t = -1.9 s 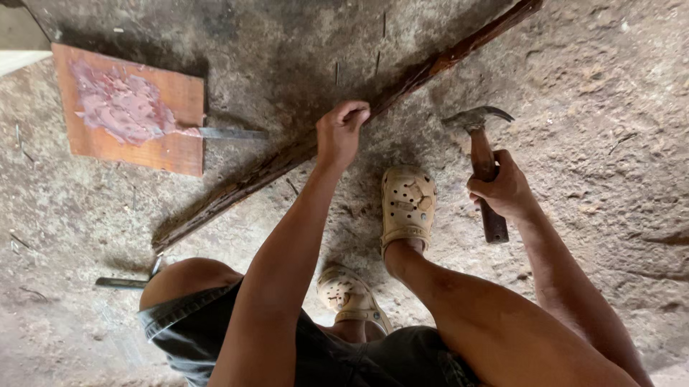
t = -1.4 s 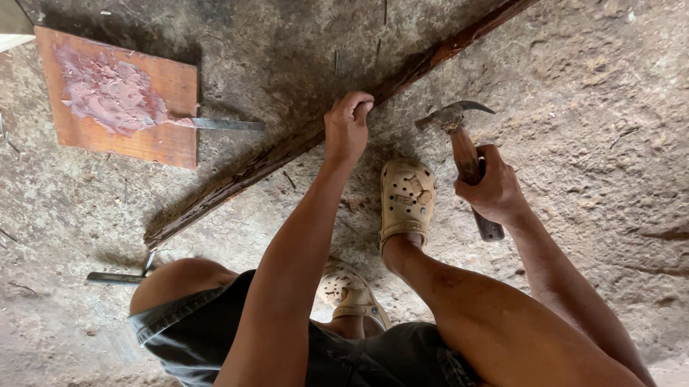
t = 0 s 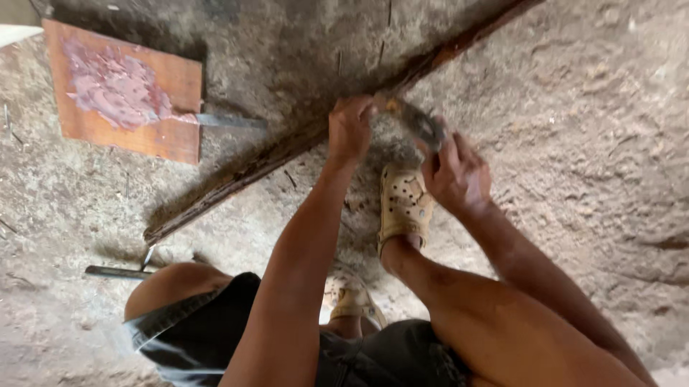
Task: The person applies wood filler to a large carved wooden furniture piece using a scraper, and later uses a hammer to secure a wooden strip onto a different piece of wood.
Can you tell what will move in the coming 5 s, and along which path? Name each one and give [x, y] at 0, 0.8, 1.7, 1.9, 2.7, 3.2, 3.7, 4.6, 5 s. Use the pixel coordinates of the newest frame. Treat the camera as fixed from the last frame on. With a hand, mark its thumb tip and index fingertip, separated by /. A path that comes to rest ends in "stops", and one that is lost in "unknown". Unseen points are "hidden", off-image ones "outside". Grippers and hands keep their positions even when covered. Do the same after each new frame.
claw hammer with wooden handle: [433, 145] [494, 133] [479, 100] [508, 85] [500, 61] [498, 103] [505, 151] [498, 144] [473, 148]
long dark wooden strip: [349, 114] [354, 96] [370, 96] [368, 95] [367, 80] [375, 88] [368, 91] stops
thin dark nail: [381, 53] [381, 53] [381, 53] [381, 53] [381, 53] [381, 53] [381, 53] [357, 100] [359, 97]
left hand: [368, 101]/[372, 94] [359, 104]/[377, 74] [384, 99]/[398, 68] [382, 96]/[398, 66] [387, 93]/[395, 63] [373, 96]/[392, 63] [372, 53]/[362, 54] [355, 97]/[356, 91] [360, 95]/[360, 92]
right hand: [434, 138]/[438, 107] [491, 157]/[513, 114] [490, 111]/[493, 67] [507, 106]/[539, 57] [503, 98]/[494, 60] [497, 125]/[526, 76] [497, 171]/[519, 134] [492, 163]/[510, 118] [475, 160]/[481, 123]

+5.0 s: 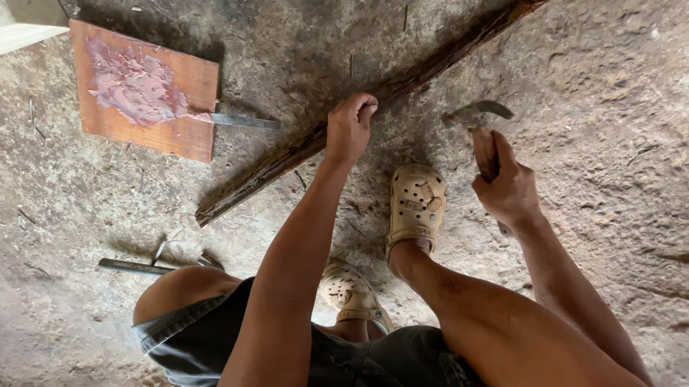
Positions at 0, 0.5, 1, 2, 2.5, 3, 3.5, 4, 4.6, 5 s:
claw hammer with wooden handle: [488, 157] [418, 132] [430, 124] [419, 131] [419, 126] [493, 158] [509, 164] [502, 174] [509, 160] [505, 149]
long dark wooden strip: [377, 102] [378, 102] [374, 97] [400, 105] [394, 85] [413, 76] [413, 76] [414, 78] [461, 51] [469, 47]
thin dark nail: [351, 66] [351, 66] [351, 66] [351, 66] [351, 66] [373, 39] [328, 85] [281, 133] [409, 79] [416, 79]
left hand: [373, 104]/[373, 101] [369, 109]/[374, 105] [363, 111]/[364, 105] [343, 135]/[348, 110] [362, 107]/[351, 85] [376, 40]/[371, 37] [386, 31]/[390, 8] [280, 132]/[276, 125] [411, 78]/[410, 72] [413, 80]/[416, 74]
right hand: [489, 169]/[496, 132] [424, 143]/[424, 110] [438, 138]/[442, 100] [430, 147]/[426, 117] [425, 126]/[423, 90] [498, 172]/[507, 128] [497, 160]/[505, 145] [450, 67]/[424, 57] [485, 190]/[522, 161] [487, 181]/[500, 164]

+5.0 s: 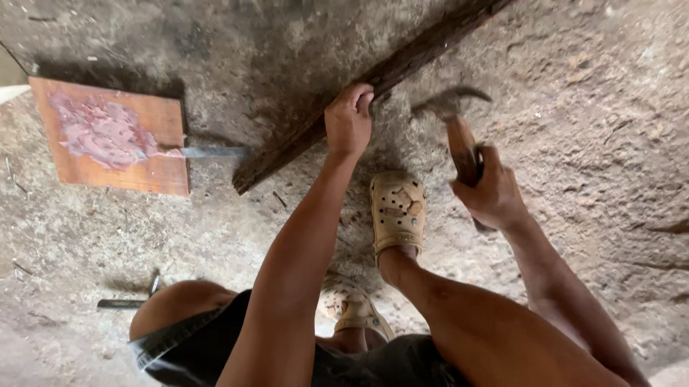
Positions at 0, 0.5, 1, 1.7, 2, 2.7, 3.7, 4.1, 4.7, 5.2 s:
claw hammer with wooden handle: [465, 153] [416, 122] [431, 121] [420, 102] [411, 120] [454, 155] [463, 149] [463, 129] [429, 93] [465, 81]
long dark wooden strip: [415, 56] [405, 65] [415, 66] [399, 52] [409, 70] [404, 71] [451, 23] [447, 22] [443, 26] [445, 34]
left hand: [368, 94]/[370, 87] [365, 99]/[367, 92] [346, 129]/[333, 99] [331, 128]/[323, 99] [330, 138]/[330, 111] [300, 152]/[294, 125] [377, 69]/[377, 60] [377, 67]/[381, 61] [375, 74]/[374, 62] [364, 103]/[354, 75]
right hand: [455, 185]/[466, 165] [436, 159]/[433, 109] [428, 145]/[459, 91] [431, 126]/[423, 83] [429, 143]/[427, 99] [454, 185]/[473, 137] [469, 172]/[475, 127] [467, 152]/[477, 102] [446, 123]/[440, 73] [467, 110]/[493, 59]

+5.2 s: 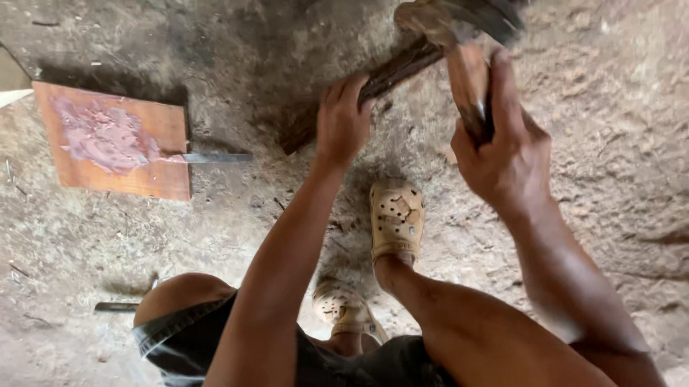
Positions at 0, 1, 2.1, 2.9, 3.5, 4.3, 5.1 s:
claw hammer with wooden handle: [472, 86] [418, 121] [483, 151] [483, 151] [483, 151] [477, 149] [358, 142]
long dark wooden strip: [452, 34] [469, 30] outside [438, 37] [456, 26] [446, 34] [425, 38]
thin dark nail: hidden hidden hidden hidden [382, 135] [400, 126] [400, 126]
left hand: [368, 101]/[359, 73] [333, 126]/[345, 95] [303, 156]/[312, 124] [307, 159]/[306, 123] [348, 162]/[354, 143] [305, 134]/[304, 133] [292, 132]/[294, 126]
right hand: [473, 116]/[502, 69] [433, 134]/[431, 96] outside [425, 36]/[437, 40] [386, 148]/[382, 138] [459, 161]/[481, 123] [366, 159]/[356, 125]

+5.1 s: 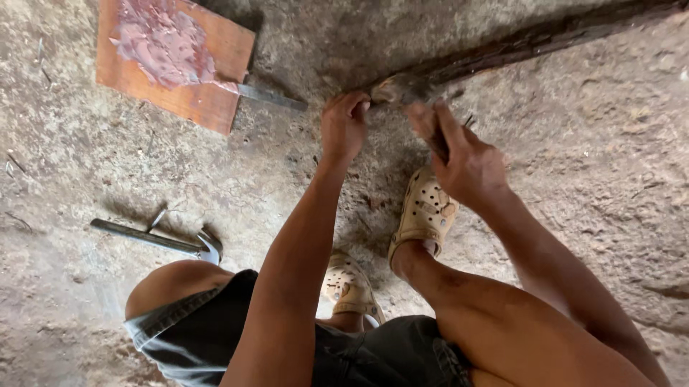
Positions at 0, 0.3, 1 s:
claw hammer with wooden handle: [427, 127] [407, 118] [409, 111]
left hand: [362, 100]/[366, 95] [360, 105]/[365, 101] [345, 118]/[343, 96]
right hand: [439, 143]/[443, 105] [423, 150]/[421, 97] [423, 136]/[415, 87]

